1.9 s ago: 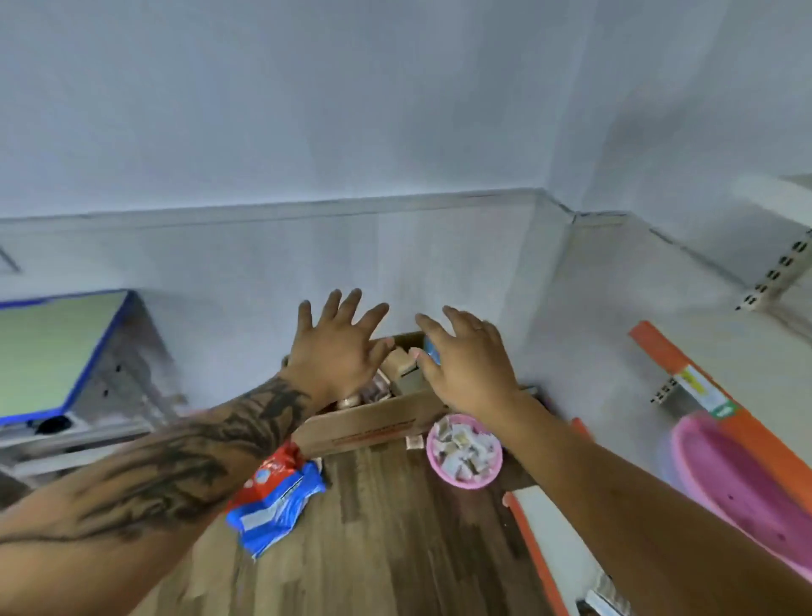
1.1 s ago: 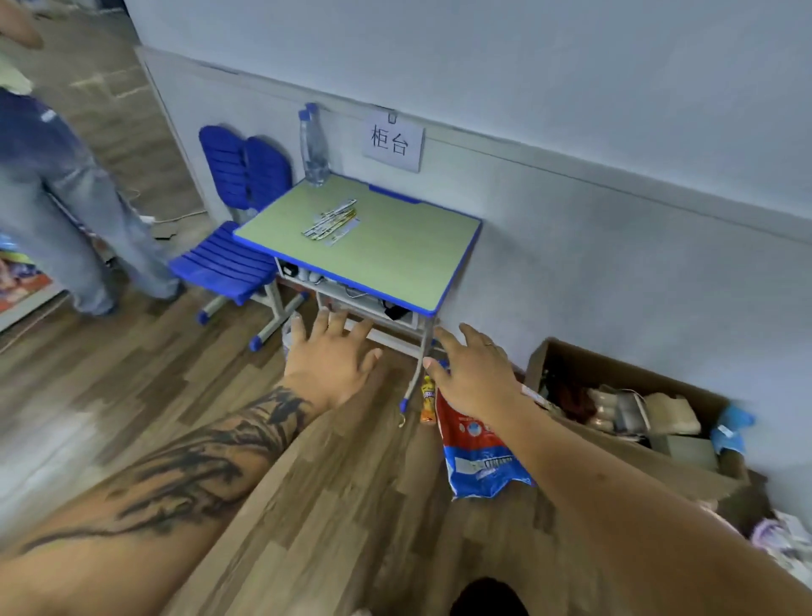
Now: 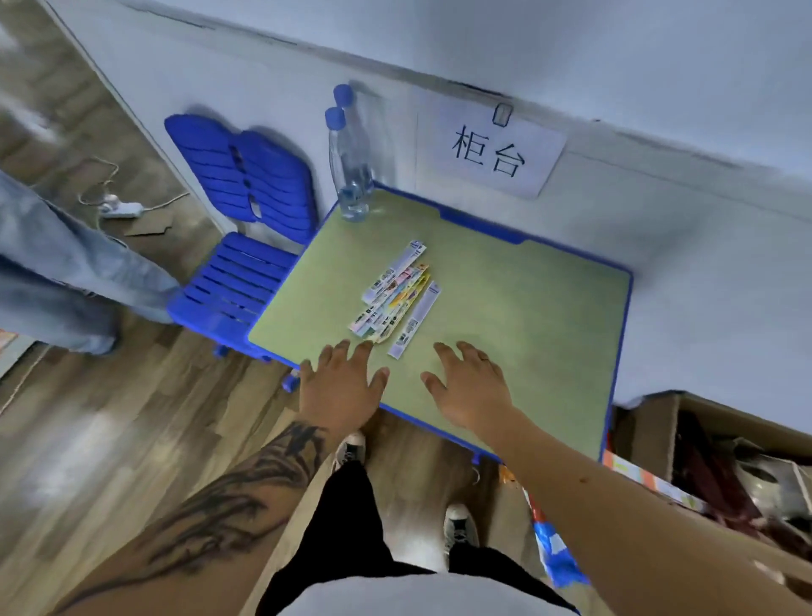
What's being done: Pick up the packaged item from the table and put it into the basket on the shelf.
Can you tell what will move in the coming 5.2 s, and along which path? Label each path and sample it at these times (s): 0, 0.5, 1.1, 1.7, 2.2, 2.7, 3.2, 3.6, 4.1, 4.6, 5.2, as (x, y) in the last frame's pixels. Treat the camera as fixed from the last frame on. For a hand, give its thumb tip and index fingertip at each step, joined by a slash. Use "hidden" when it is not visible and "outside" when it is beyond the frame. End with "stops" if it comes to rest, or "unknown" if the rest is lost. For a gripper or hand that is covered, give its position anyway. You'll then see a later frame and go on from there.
lavender pen refill packet: (415, 320) (417, 319) (425, 325) (668, 521) outside hidden hidden hidden hidden hidden hidden
lavender pen refill packet: (393, 271) (399, 266) (399, 266) (628, 447) outside hidden hidden hidden hidden hidden hidden
left hand: (384, 367)/(366, 340) (383, 279)/(374, 270) (377, 284)/(374, 289) (605, 495)/(601, 480) outside unknown
right hand: (426, 372)/(439, 343) (411, 309)/(432, 318) (426, 322)/(429, 326) (672, 506)/(674, 530) outside unknown

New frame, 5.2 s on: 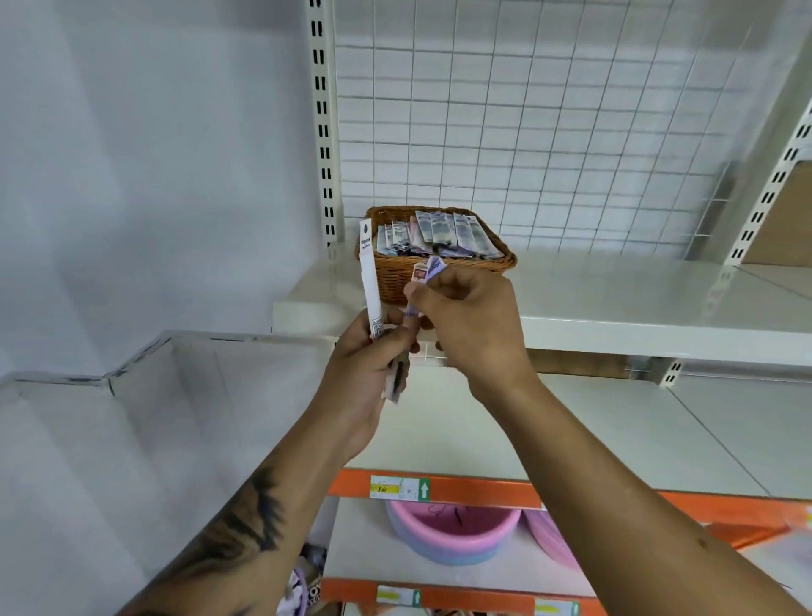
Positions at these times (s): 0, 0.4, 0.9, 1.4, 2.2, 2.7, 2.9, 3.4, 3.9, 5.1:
lavender pen refill packet: (416, 298) (439, 202) (450, 234) hidden hidden hidden hidden hidden hidden hidden
white pen refill packet: (376, 309) (358, 311) (349, 319) (404, 288) (440, 220) (430, 232) hidden hidden hidden hidden
left hand: (418, 320)/(413, 329) (361, 299)/(392, 325) (351, 314)/(369, 333) (393, 314)/(400, 309) (367, 329)/(349, 300) (370, 335)/(355, 299) (370, 353)/(350, 307) outside unknown
right hand: (412, 285)/(418, 304) (441, 180)/(470, 165) (444, 219)/(450, 225) (410, 272)/(413, 275) (444, 203)/(443, 206) (432, 203)/(443, 220) (436, 231)/(442, 230) outside unknown

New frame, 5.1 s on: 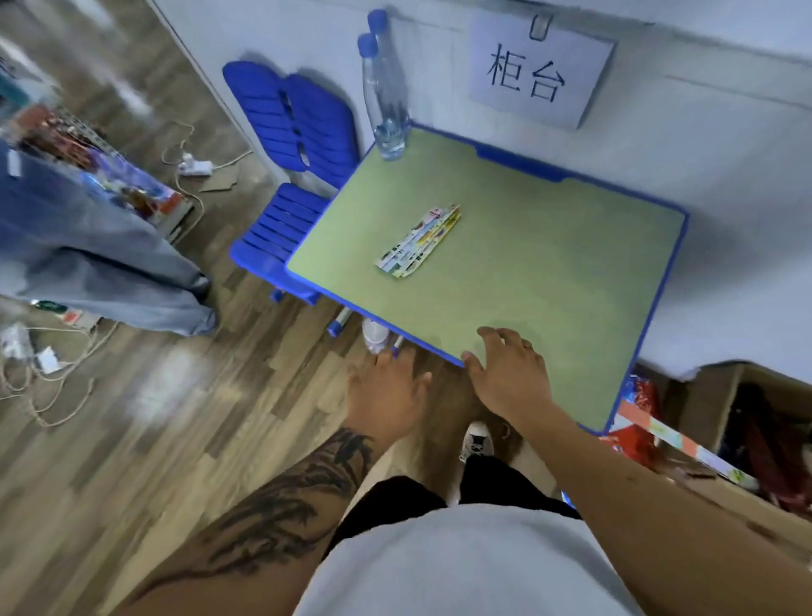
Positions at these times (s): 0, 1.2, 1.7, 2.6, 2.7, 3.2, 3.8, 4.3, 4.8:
yellow pen refill packet: (430, 244) (421, 220) (457, 250) outside outside hidden hidden hidden hidden
pink pen refill packet: (405, 244) (414, 205) (397, 218) outside outside hidden hidden hidden hidden
light blue pen refill packet: hidden (430, 229) (507, 355) outside outside hidden hidden hidden hidden
left hand: (428, 375)/(409, 353) (418, 231)/(413, 233) (413, 236)/(410, 230) outside outside unknown
right hand: (468, 355)/(483, 333) (437, 244)/(434, 250) (474, 266)/(473, 270) outside outside unknown

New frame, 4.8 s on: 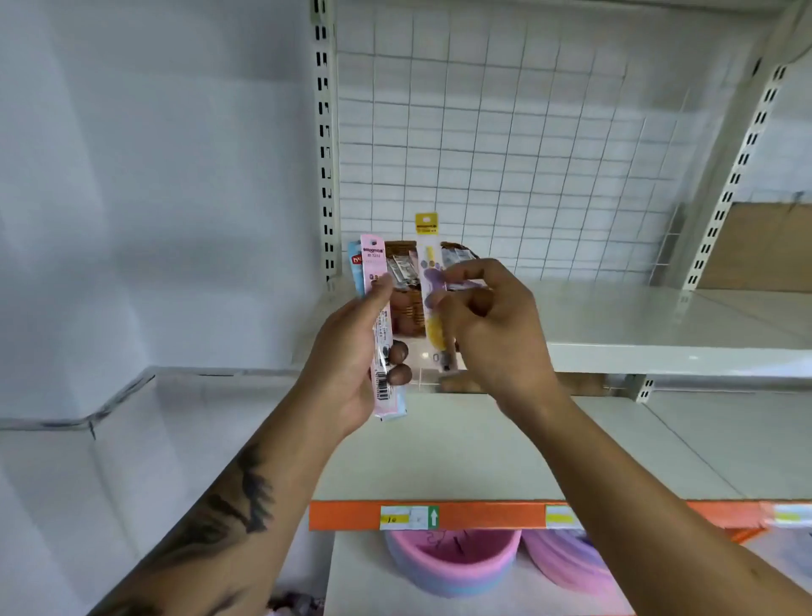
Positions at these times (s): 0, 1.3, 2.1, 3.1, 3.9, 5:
yellow pen refill packet: (434, 292) (412, 265) (412, 265) (412, 265) (412, 265) hidden
pink pen refill packet: (379, 325) (390, 306) (434, 272) hidden hidden hidden
light blue pen refill packet: (365, 318) (371, 319) (351, 337) (413, 277) (437, 268) hidden
left hand: (395, 284)/(411, 298) (389, 288)/(403, 283) (345, 294)/(383, 331) (382, 285)/(386, 287) (378, 351)/(367, 320) outside/(361, 582)
right hand: (439, 291)/(444, 282) (396, 319)/(393, 309) (456, 275)/(447, 276) (418, 303)/(419, 288) (444, 272)/(445, 276) (432, 585)/(424, 533)

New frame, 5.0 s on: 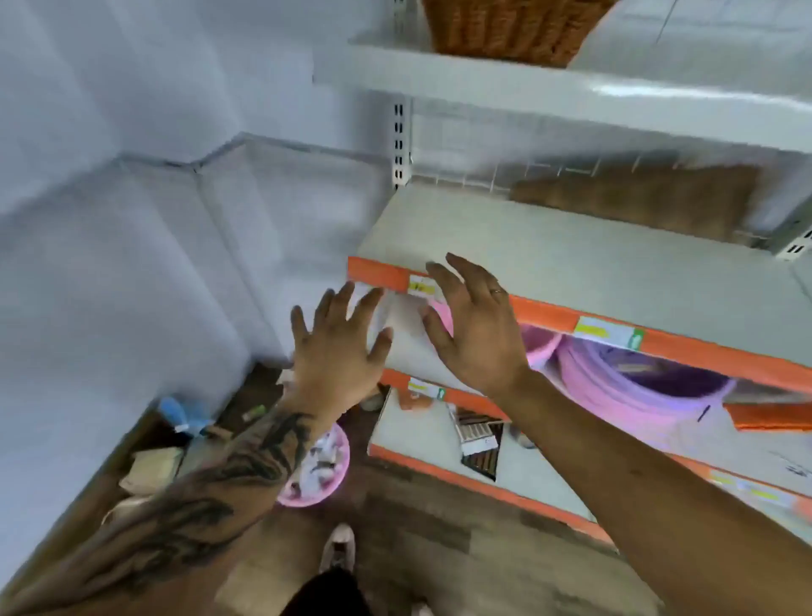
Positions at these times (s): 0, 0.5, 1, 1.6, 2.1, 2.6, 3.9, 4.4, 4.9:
left hand: (386, 332)/(376, 292) outside/(215, 605) outside unknown
right hand: (430, 305)/(437, 267) (321, 573)/(318, 534) outside outside unknown

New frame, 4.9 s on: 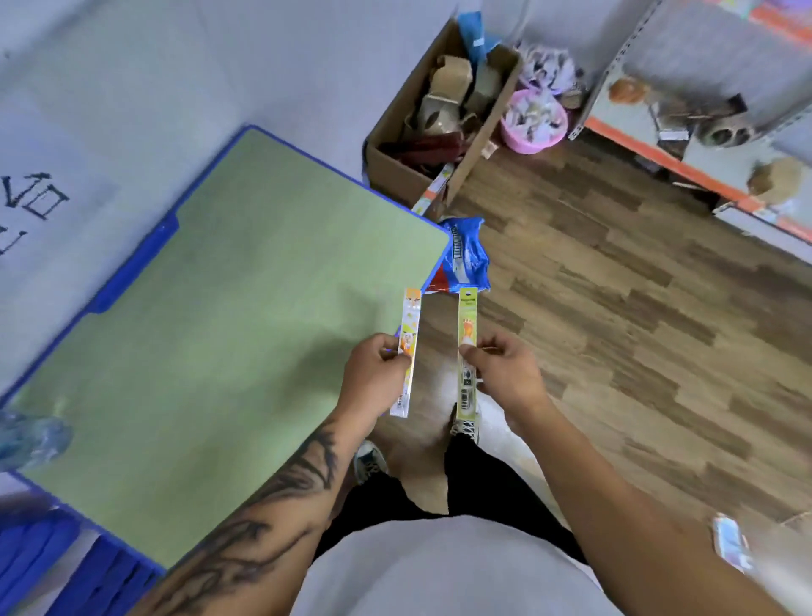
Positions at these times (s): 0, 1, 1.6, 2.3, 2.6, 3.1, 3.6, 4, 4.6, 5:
orange and white pen refill packet: (406, 352) (728, 270) (807, 138) outside outside outside outside outside outside outside
green pen refill packet: (467, 354) (802, 300) outside outside outside outside outside outside outside outside
left hand: (406, 356)/(409, 353) (733, 272)/(737, 270) (811, 138)/outside outside outside outside outside outside outside outside
right hand: (462, 347)/(470, 353) (784, 294)/(801, 304) outside outside outside outside outside outside outside outside

